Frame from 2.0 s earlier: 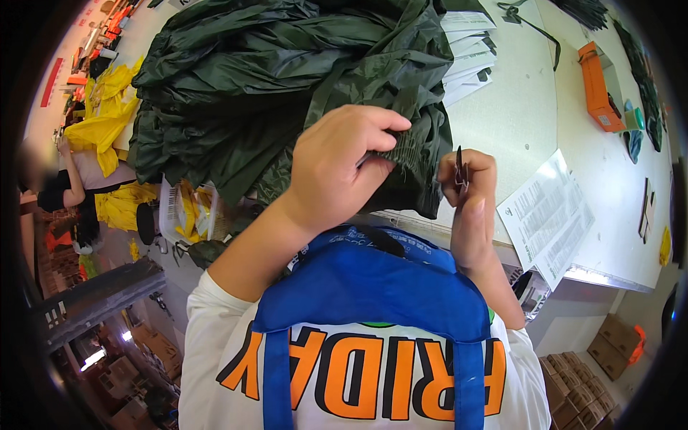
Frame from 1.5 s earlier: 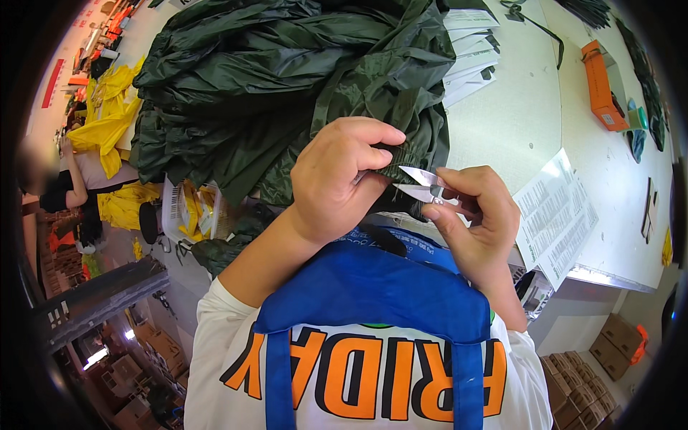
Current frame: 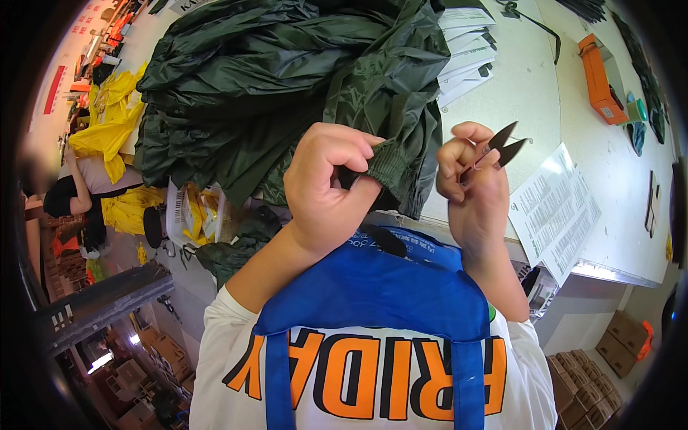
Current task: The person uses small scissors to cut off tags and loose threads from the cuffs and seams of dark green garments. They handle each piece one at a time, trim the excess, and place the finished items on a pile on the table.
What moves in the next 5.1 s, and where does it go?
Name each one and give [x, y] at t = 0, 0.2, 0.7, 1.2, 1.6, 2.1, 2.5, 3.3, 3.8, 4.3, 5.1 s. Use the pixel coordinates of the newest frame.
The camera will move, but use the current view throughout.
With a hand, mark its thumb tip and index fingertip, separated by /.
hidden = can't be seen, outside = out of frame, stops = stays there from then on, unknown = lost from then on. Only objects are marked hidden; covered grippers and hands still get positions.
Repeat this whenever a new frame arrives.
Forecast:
small thread-snip scissors: [492, 156] [452, 180] [435, 164] [429, 168] [430, 177] [485, 156] [461, 189] [461, 188] [451, 178] [461, 175] [462, 172]
left hand: [372, 169]/[358, 164] [378, 167]/[355, 162] [389, 168]/[353, 155] [389, 168]/[359, 155] [391, 157]/[394, 137] [398, 201]/[413, 175] [388, 199]/[410, 169] [389, 199]/[411, 174] [394, 201]/[414, 179] [392, 204]/[412, 180] [391, 208]/[412, 186]
right hand: [479, 158]/[456, 146] [452, 193]/[455, 172] [424, 180]/[438, 149] [425, 186]/[434, 156] [410, 189]/[428, 158] [466, 178]/[478, 151] [454, 205]/[474, 180] [455, 203]/[470, 179] [450, 196]/[463, 170] [454, 193]/[471, 168] [452, 194]/[466, 171]

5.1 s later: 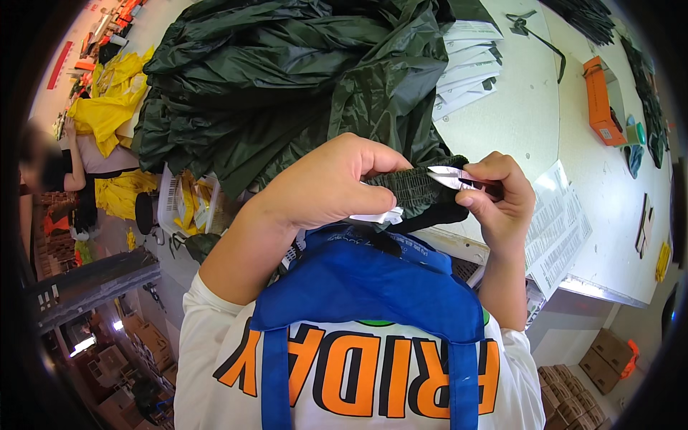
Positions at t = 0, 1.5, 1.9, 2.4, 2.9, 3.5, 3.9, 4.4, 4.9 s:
small thread-snip scissors: [461, 180] [523, 141] [521, 149] [475, 187] [536, 147] [556, 207] [554, 192] [434, 219] [550, 175]
dark green rain pants: [389, 102] [427, 108] [414, 97] [418, 93] [429, 116] [409, 113] [409, 103] [402, 104] [398, 105]
left hand: [390, 209]/[412, 190] [387, 167]/[394, 114] [435, 182]/[440, 164] [431, 178]/[434, 164] [431, 162]/[430, 133] [376, 161]/[391, 147] [386, 196]/[398, 155] [402, 205]/[415, 180] [403, 217]/[424, 191]
right hand: [450, 200]/[465, 179] [496, 159]/[484, 157] [496, 163]/[481, 151] [459, 211]/[476, 179] [509, 154]/[500, 141] [492, 180]/[502, 165] [513, 221]/[507, 216] [436, 198]/[438, 186] [510, 177]/[510, 151]

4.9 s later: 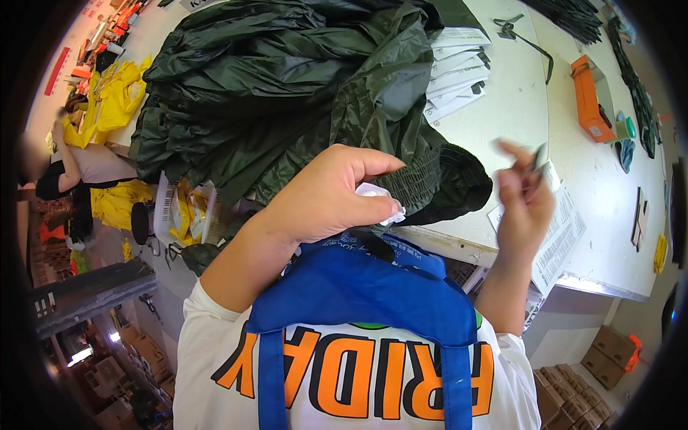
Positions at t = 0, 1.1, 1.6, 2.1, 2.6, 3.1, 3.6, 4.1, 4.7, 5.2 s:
small thread-snip scissors: [536, 167] [580, 174] [549, 136] [457, 185] [474, 172] [490, 159] [459, 256] [429, 208] [396, 162] [510, 154]
dark green rain pants: [389, 107] [382, 106] [385, 104] [390, 103] [388, 103] [389, 104] [381, 119] [368, 122] [323, 122] [305, 129]
left hand: [397, 212]/[416, 187] [388, 215]/[404, 197] [400, 200]/[404, 182] [390, 183]/[399, 164] [394, 184]/[406, 164] [393, 209]/[399, 182] [342, 177]/[334, 183] [316, 153]/[289, 159] [234, 136]/[252, 120] [198, 150]/[227, 121]
right hand: [498, 171]/[497, 148] [548, 155]/[544, 160] [535, 145]/[541, 142] [446, 200]/[466, 181] unknown

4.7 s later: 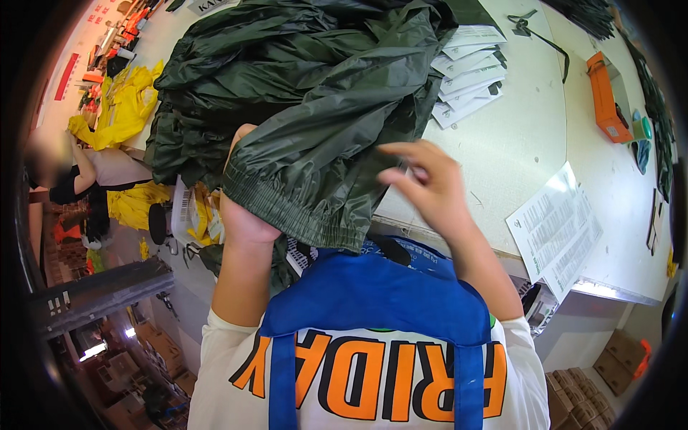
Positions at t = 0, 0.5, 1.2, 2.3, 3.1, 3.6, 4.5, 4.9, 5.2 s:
small thread-snip scissors: [414, 172] [529, 160] [505, 158] hidden hidden hidden [237, 170] [264, 141] [269, 150]
dark green rain pants: [339, 134] [320, 140] [418, 135] [487, 98] [615, 71] [374, 140] [256, 146] [270, 144] [266, 144]
left hand: [247, 150]/[265, 133] [212, 162]/[240, 132] [370, 105]/[342, 61] [349, 78]/[333, 61] unknown
right hand: [390, 170]/[386, 152] [513, 165]/[512, 162] [471, 174]/[464, 146] [580, 94]/[569, 73] [645, 211]/[652, 185] [573, 107]/[580, 100] [224, 196]/[231, 170] [252, 158]/[261, 138] [265, 169]/[266, 137]

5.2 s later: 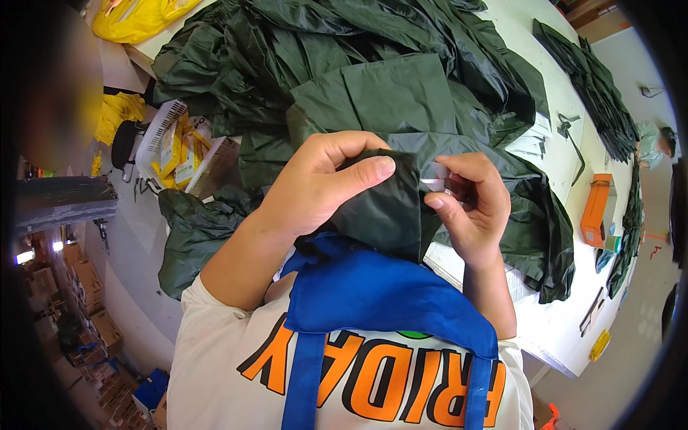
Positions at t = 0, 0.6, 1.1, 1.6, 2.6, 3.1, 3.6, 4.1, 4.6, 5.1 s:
small thread-snip scissors: [439, 181] [394, 210] [384, 248] [432, 237] [506, 217] [516, 216] [500, 213] [492, 233] [477, 219] [474, 220]
dark green rain pants: [457, 183] [438, 175] [414, 190] [429, 193] [445, 188] [458, 184] [469, 170] [485, 165] [487, 169] [495, 176]
left hand: [387, 166]/[393, 169] [392, 253]/[392, 256] [357, 217]/[352, 201] [376, 219]/[370, 204] [332, 170]/[334, 151] [335, 153]/[326, 111] [419, 178]/[423, 173] [432, 196]/[435, 188] [428, 192]/[433, 182] [433, 198]/[439, 187]
right hand: [423, 196]/[441, 165] [385, 253]/[372, 230] [380, 255]/[356, 238] [406, 240]/[409, 226] [500, 215]/[493, 205] [504, 209]/[502, 205] [490, 210]/[492, 204] [453, 217]/[462, 209] [454, 239]/[481, 204] [453, 234]/[482, 211]

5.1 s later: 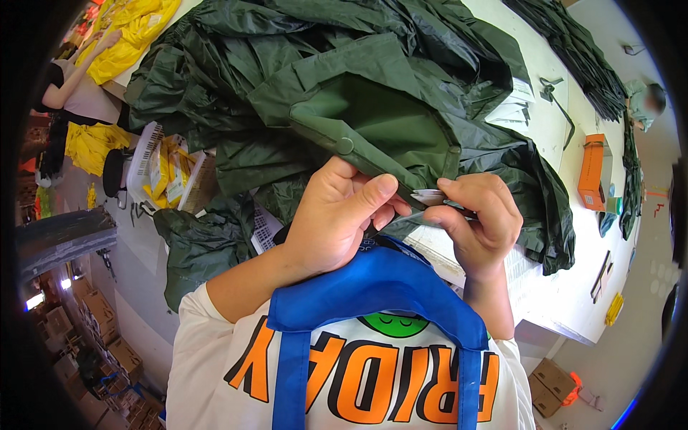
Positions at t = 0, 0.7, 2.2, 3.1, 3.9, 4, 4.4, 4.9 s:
small thread-snip scissors: [441, 199] hidden [518, 205] hidden [441, 221] [443, 218] [484, 206] [520, 183]
dark green rain pants: [435, 145] [479, 173] [476, 196] [533, 223] stops
dark green rain pants: hidden hidden hidden [362, 183] [379, 180] [388, 173] [408, 177] [431, 193]
left hand: [385, 181]/[393, 169] [418, 248]/[438, 204] [380, 203]/[383, 176] [325, 214]/[340, 185] [401, 170]/[411, 166] [398, 171]/[410, 167] [407, 176]/[417, 182] [425, 204]/[420, 197]
right hand: [420, 217]/[448, 187] [595, 215]/[586, 197] [502, 202]/[500, 197] [515, 221]/[516, 211] [401, 241]/[453, 202] [420, 230]/[449, 200] [473, 206]/[473, 195] [500, 191]/[497, 181]

